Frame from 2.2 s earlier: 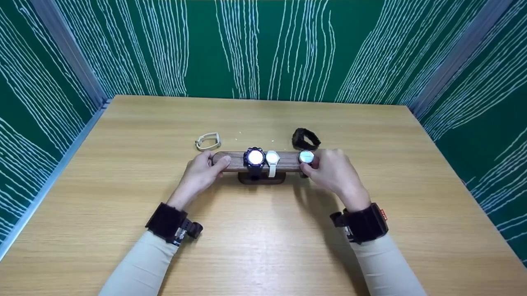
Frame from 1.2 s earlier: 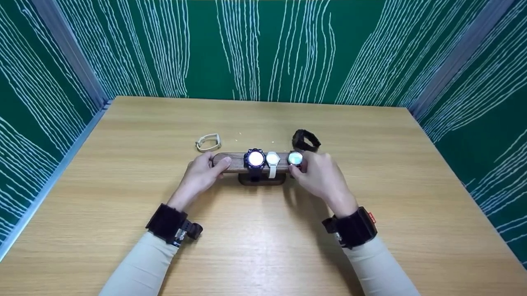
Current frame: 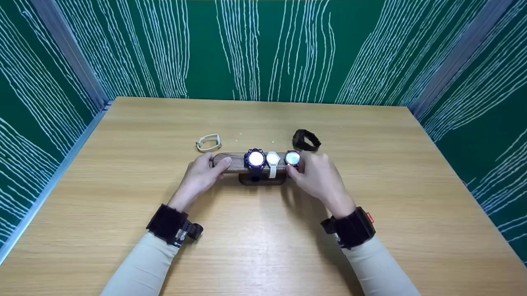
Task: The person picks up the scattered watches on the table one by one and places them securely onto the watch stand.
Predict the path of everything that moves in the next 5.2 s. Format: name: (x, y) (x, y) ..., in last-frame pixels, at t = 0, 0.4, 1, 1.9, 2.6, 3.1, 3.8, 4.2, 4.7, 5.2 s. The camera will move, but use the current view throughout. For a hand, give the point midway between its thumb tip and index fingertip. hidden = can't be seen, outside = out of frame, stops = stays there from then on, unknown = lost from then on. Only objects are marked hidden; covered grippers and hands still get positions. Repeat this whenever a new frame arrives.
left hand: (237, 163) (237, 162) (237, 162) (237, 162) (237, 162) (237, 162) (236, 153) (239, 148) (250, 152) (254, 154)
right hand: (306, 168) (303, 168) (302, 167) (301, 168) (300, 171) (307, 163) (333, 142) (335, 141) (329, 144) (325, 146)

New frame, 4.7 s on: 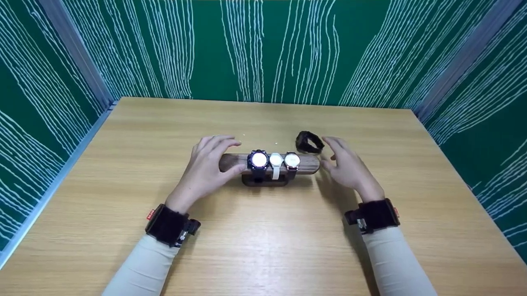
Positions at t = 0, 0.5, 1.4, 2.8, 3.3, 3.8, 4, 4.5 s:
black digital sports watch: (310, 142) (307, 142) (313, 148) (298, 140) (273, 161) (266, 163) stops
left hand: (253, 153) (257, 156) (258, 156) (257, 153) (265, 156) (267, 163) stops
right hand: (332, 146) (329, 148) (329, 161) (316, 150) (294, 166) (287, 168) stops

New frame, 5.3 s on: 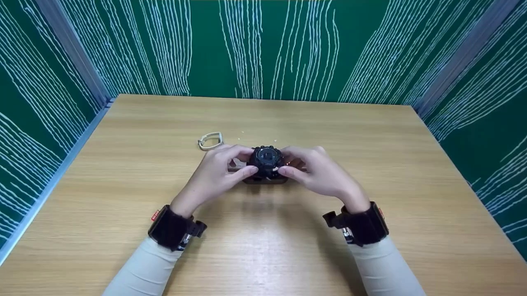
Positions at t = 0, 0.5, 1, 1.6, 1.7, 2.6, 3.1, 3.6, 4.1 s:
black digital sports watch: (267, 159) (266, 160) (261, 157) (240, 135) (236, 133) (218, 133) (216, 138) (218, 145) (218, 149)
left hand: (266, 160) (266, 165) (261, 160) (240, 141) (237, 138) (221, 139) (221, 144) (224, 151) (224, 157)
right hand: (287, 164) (286, 164) (296, 156) (321, 141) (322, 142) (314, 155) stops

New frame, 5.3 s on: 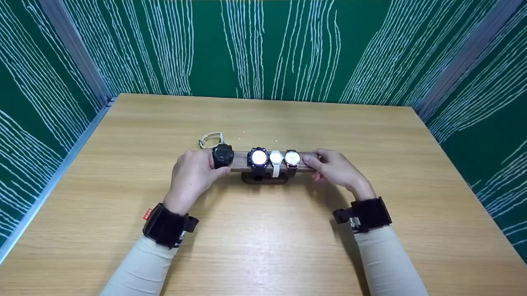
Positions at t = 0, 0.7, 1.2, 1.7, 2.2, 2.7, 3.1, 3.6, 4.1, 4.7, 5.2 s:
black digital sports watch: (223, 155) (230, 158) (234, 158) stops
left hand: (232, 171) (238, 175) (243, 175) (246, 176) (247, 175) (246, 175) (245, 176) (232, 167) (225, 152) (223, 151) (229, 148)
right hand: (315, 158) (316, 159) (315, 159) (315, 158) (316, 160) (315, 159) (315, 160) (316, 151) (313, 143) (310, 140) (310, 141)

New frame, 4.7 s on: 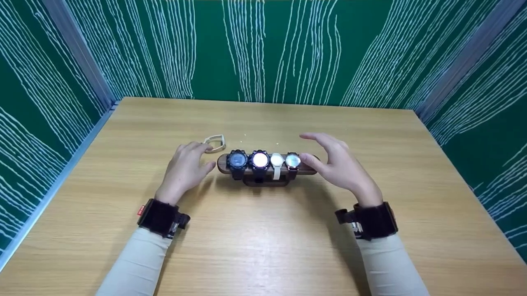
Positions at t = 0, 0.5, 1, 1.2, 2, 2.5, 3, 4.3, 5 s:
small watch with thin cream strap: (215, 143) (215, 143) (217, 146) (220, 150) (203, 139) (235, 137) (269, 149) (277, 160) (277, 161)
left hand: (224, 153) (230, 151) (229, 155) (229, 158) (214, 141) (243, 139) (275, 149) (279, 155) (278, 159)
right hand: (310, 144) (310, 144) (310, 145) (310, 145) (308, 146) (303, 148) (288, 154) (293, 162) (295, 164)

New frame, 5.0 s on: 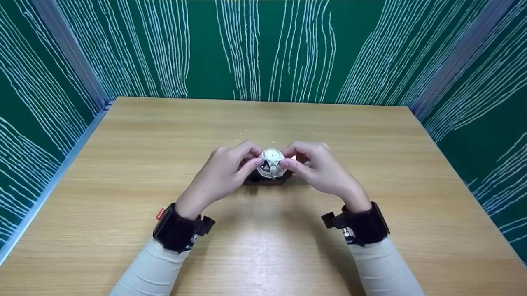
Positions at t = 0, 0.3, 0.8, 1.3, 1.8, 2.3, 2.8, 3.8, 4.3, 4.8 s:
small watch with thin cream strap: (272, 160) (271, 161) (271, 163) (273, 163) (291, 149) (313, 139) (321, 143) (316, 155) (314, 157) (313, 158)
left hand: (272, 158) (272, 158) (272, 161) (272, 161) (234, 145) (229, 152) (230, 157) stops
right hand: (290, 163) (287, 166) (286, 168) (288, 167) (308, 151) (330, 141) (335, 143) (330, 160) (328, 166) (328, 168)

